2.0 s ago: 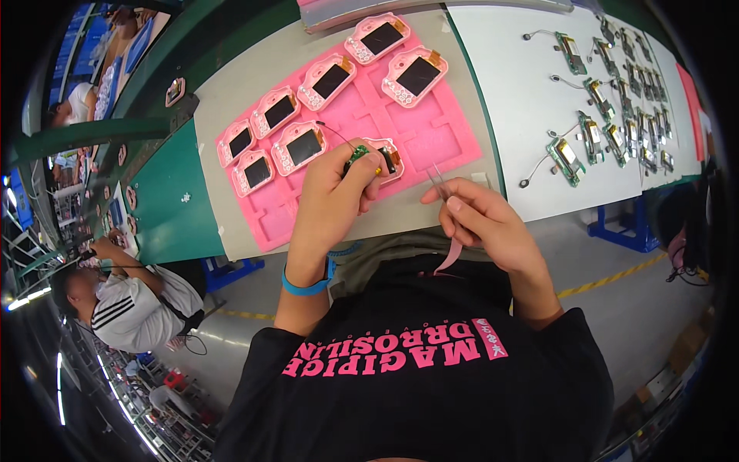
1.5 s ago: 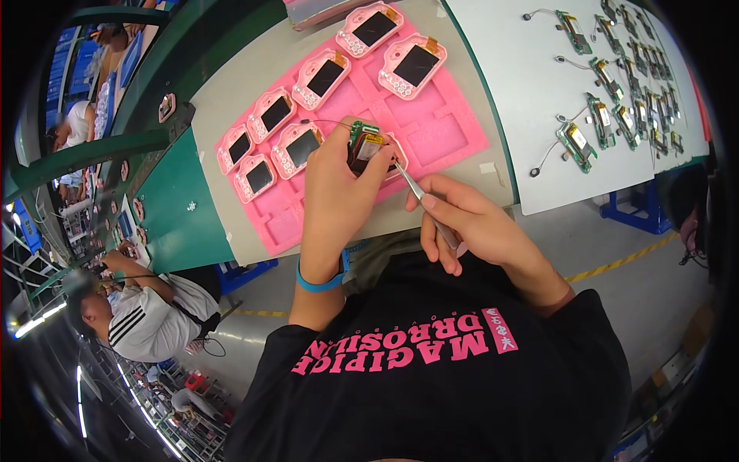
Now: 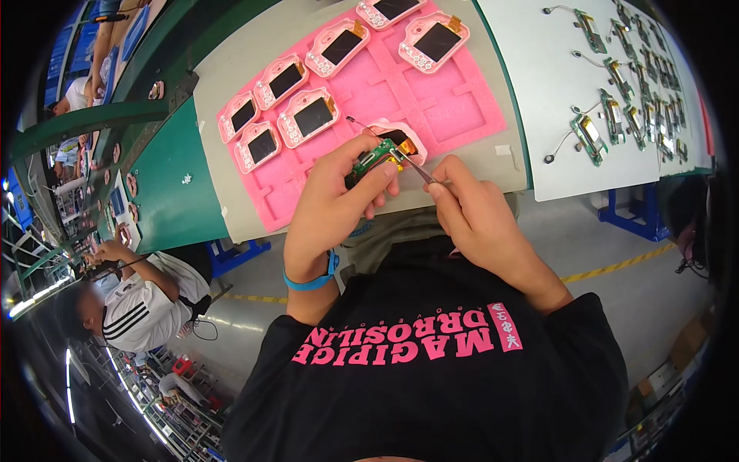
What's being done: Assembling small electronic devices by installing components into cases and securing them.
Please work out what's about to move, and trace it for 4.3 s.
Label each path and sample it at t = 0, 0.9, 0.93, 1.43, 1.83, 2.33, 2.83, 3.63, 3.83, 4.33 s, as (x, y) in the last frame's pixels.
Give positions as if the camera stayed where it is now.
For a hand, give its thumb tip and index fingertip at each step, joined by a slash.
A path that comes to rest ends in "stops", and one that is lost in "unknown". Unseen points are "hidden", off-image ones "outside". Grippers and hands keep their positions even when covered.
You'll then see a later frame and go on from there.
metal tweezers: (425, 176) (433, 145) (432, 145) (437, 124) (446, 130) (494, 116) (515, 133) (607, 166) (556, 155) (430, 219)
pink case with screen: (397, 143) (420, 133) (417, 134) (395, 128) (394, 138) (384, 137) (230, 14) (169, 73) stops
pink case with screen: (309, 118) (309, 118) (309, 118) (309, 118) (309, 118) (309, 118) (309, 118) (336, 136) (354, 154) (358, 156)
green circuit board with battery: (374, 162) (404, 169) (399, 169) (379, 143) (380, 147) (376, 143) (227, 14) (169, 73) stops
green circuit board with battery: (590, 137) (590, 137) (590, 137) (590, 137) (590, 137) (590, 137) (590, 137) (584, 169) (525, 176) (329, 202)
left hand: (388, 168)/(394, 155) (409, 143)/(420, 120) (408, 142)/(419, 117) (410, 151)/(398, 101) (417, 152)/(396, 101) (410, 159)/(381, 113) (241, 25)/(225, 15) (349, 163)/(348, 142) (386, 197)/(382, 172) (344, 201)/(354, 190)
right hand: (436, 193)/(439, 192) (444, 174)/(436, 140) (435, 169)/(426, 133) (441, 140)/(441, 118) (450, 143)/(452, 127) (462, 132)/(483, 121) (502, 140)/(504, 138) (586, 166)/(591, 156) (537, 176)/(540, 154) (419, 238)/(395, 209)

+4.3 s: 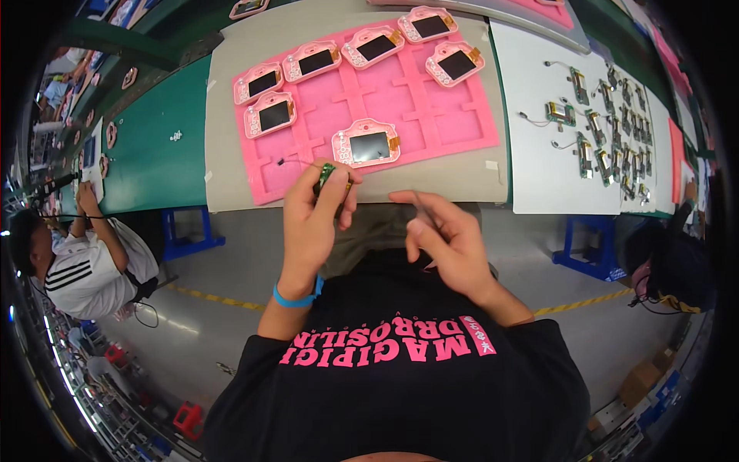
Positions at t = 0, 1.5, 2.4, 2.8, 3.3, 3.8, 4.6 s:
metal tweezers: (424, 213) (395, 179) (392, 185) (410, 176) (389, 152) (421, 145) (483, 136)
pink case with screen: (366, 144) (366, 144) (366, 150) (389, 149) (402, 136) (396, 132) (374, 138)
green circuit board with battery: (331, 180) (349, 148) (360, 163) (386, 149) (400, 152) (387, 140) (367, 139)
left hand: (348, 181)/(356, 175) (359, 153)/(355, 140) (358, 173)/(362, 169) (382, 154)/(381, 154) (335, 117)/(370, 119) (387, 162)/(390, 108) (382, 173)/(372, 124)
right hand: (410, 229)/(392, 199) (398, 189)/(393, 195) (403, 200)/(404, 199) (428, 201)/(429, 192) (398, 169)/(401, 146) (414, 165)/(419, 147) (446, 157)/(462, 144)

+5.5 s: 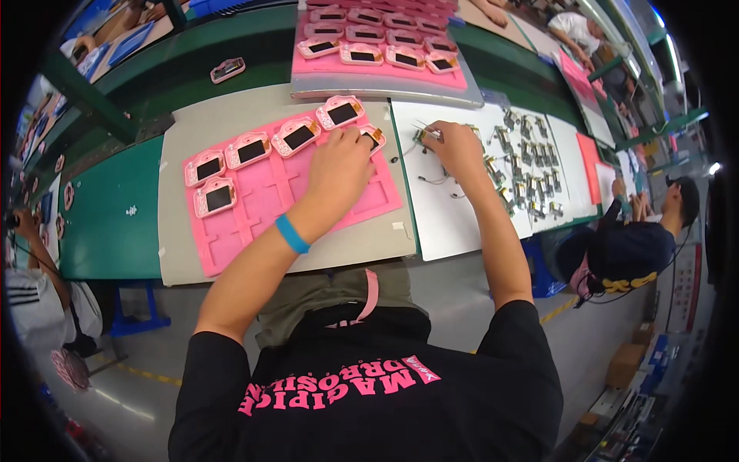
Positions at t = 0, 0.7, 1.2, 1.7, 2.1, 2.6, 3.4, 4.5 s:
metal tweezers: (432, 133) (369, 261) (398, 225) (375, 217) (363, 219) (356, 227) (355, 230) (368, 198)
pink case with screen: (366, 141) (341, 195) (341, 195) (341, 195) (341, 195) (340, 202) (346, 202) (349, 196)
green circuit board with battery: (427, 139) (335, 248) (338, 189) (346, 174) (341, 175) (335, 206) (336, 206) (349, 195)
left hand: (367, 164)/(365, 144) (337, 250)/(347, 248) (342, 195)/(340, 206) (353, 190)/(341, 186) (347, 191)/(339, 184) (333, 219)/(334, 215) (339, 220)/(341, 217) (343, 223)/(346, 176)
right hand: (430, 138)/(432, 132) (353, 264)/(348, 240) (400, 231)/(381, 221) (384, 223)/(368, 226) (366, 220)/(357, 228) (366, 235)/(360, 240) (367, 245)/(366, 245) (363, 213)/(374, 203)

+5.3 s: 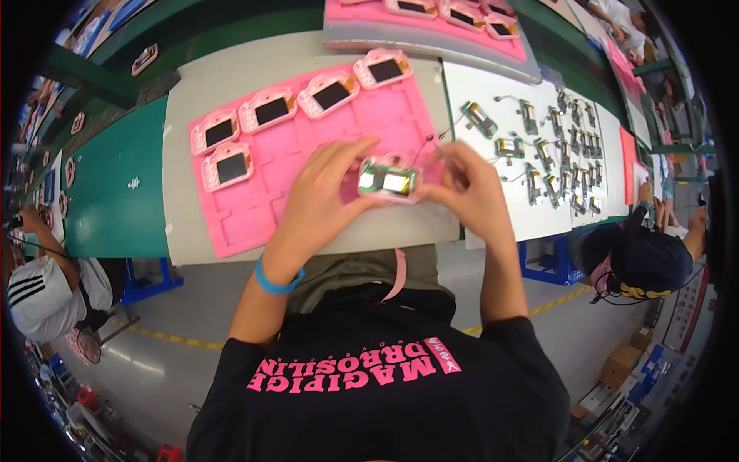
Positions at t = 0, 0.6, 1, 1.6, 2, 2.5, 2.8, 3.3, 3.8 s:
metal tweezers: (453, 167) (467, 167) (490, 102) (499, 167) (465, 215) (397, 254) (405, 251) (451, 222) (430, 218)
pink case with screen: (390, 179) (264, 28) (253, 42) stops
pink case with screen: (383, 69) (383, 69) (383, 69) (387, 91) (374, 192) (365, 190) stops
green circuit board with battery: (389, 180) (264, 28) (253, 42) stops
green circuit board with battery: (479, 119) (479, 119) (476, 121) (470, 183) (427, 225) (368, 243) (366, 246) (362, 181) (366, 185)
left hand: (382, 206)/(379, 152) (253, 41)/(243, 20) (371, 123)/(379, 102) (380, 111)/(381, 106) (375, 230)/(378, 212) (373, 244)/(380, 224) (376, 248)/(381, 236) (385, 190)/(376, 200) (384, 200)/(377, 192)
right hand: (418, 200)/(426, 173) (449, 180)/(451, 159) (480, 116)/(486, 114) (485, 175)/(486, 182) (447, 230)/(449, 228) (383, 263)/(387, 247) (384, 259)/(384, 245) (440, 237)/(426, 218) (432, 228)/(408, 214)

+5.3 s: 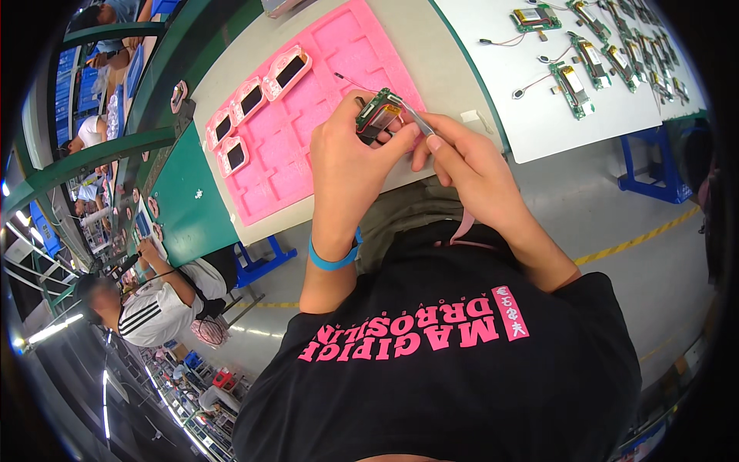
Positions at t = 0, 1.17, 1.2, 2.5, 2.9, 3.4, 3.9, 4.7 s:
metal tweezers: (424, 127) (413, 188) (414, 188) (404, 159) (409, 153) (407, 155) (427, 140) (401, 133)
pink case with screen: (375, 121) (375, 121) (375, 121) (373, 130) (375, 127) (374, 129) (380, 140) (340, 143)
green circuit board with battery: (379, 115) (359, 111) (359, 112) (354, 147) (358, 145) (355, 142) (375, 145) (325, 150)
left hand: (405, 129)/(388, 114) (383, 126)/(377, 108) (383, 126)/(377, 107) (357, 155)/(365, 141) (362, 152)/(372, 138) (371, 140)/(376, 143) (371, 107)/(386, 95) (375, 158)/(345, 107)
right hand: (435, 145)/(408, 120) (413, 178)/(404, 192) (412, 178)/(403, 193) (414, 172)/(403, 177) (423, 168)/(405, 167) (422, 179)/(411, 171) (430, 157)/(415, 140) (412, 140)/(405, 126)

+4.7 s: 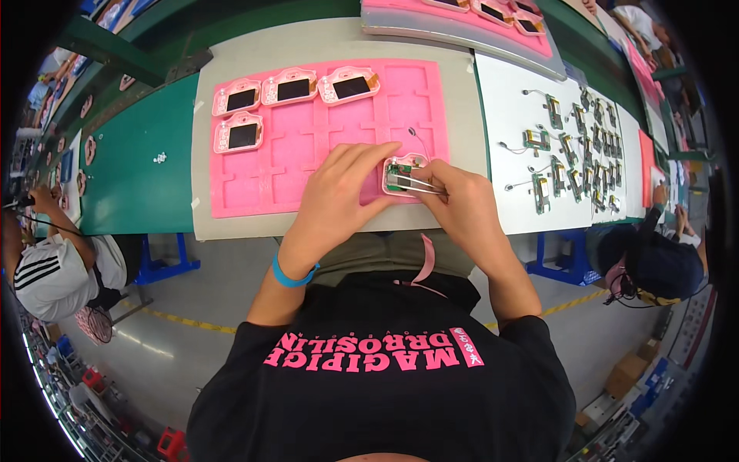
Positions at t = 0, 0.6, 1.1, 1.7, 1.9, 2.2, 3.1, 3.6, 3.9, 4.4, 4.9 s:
metal tweezers: (417, 185) (455, 182) (546, 145) (552, 138) (479, 171) (401, 232) (410, 205) (391, 217) (391, 219) (390, 216) (378, 208)
pink case with screen: (405, 176) (324, 130) (114, 98) stops
pink case with screen: (290, 88) (290, 88) (290, 88) (308, 135) (355, 174) (359, 173) (359, 173) (359, 173) (359, 173) (359, 173) (350, 177)
green circuit board with battery: (404, 177) (324, 132) (114, 98) stops
green circuit board with battery: (537, 140) (537, 140) (537, 140) (527, 150) (449, 195) (369, 238) (367, 152) (352, 152) (350, 151) (347, 154) (338, 193)
left hand: (389, 198)/(393, 145) (307, 152)/(302, 101) (273, 93)/(286, 60) (300, 171)/(302, 162) (336, 207)/(342, 189) (374, 242)/(382, 227) (380, 160)/(366, 154) (372, 166)/(362, 153) (372, 166)/(362, 151) (369, 166)/(360, 151) (352, 201)/(357, 187)
right hand: (422, 194)/(424, 181) (447, 190)/(447, 175) (530, 158)/(530, 141) (530, 149)/(537, 149) (463, 185)/(471, 182) (389, 241)/(391, 232) (417, 213)/(399, 217) (392, 208)/(379, 217) (391, 210)/(378, 219) (392, 208)/(379, 219) (384, 225)/(385, 225)

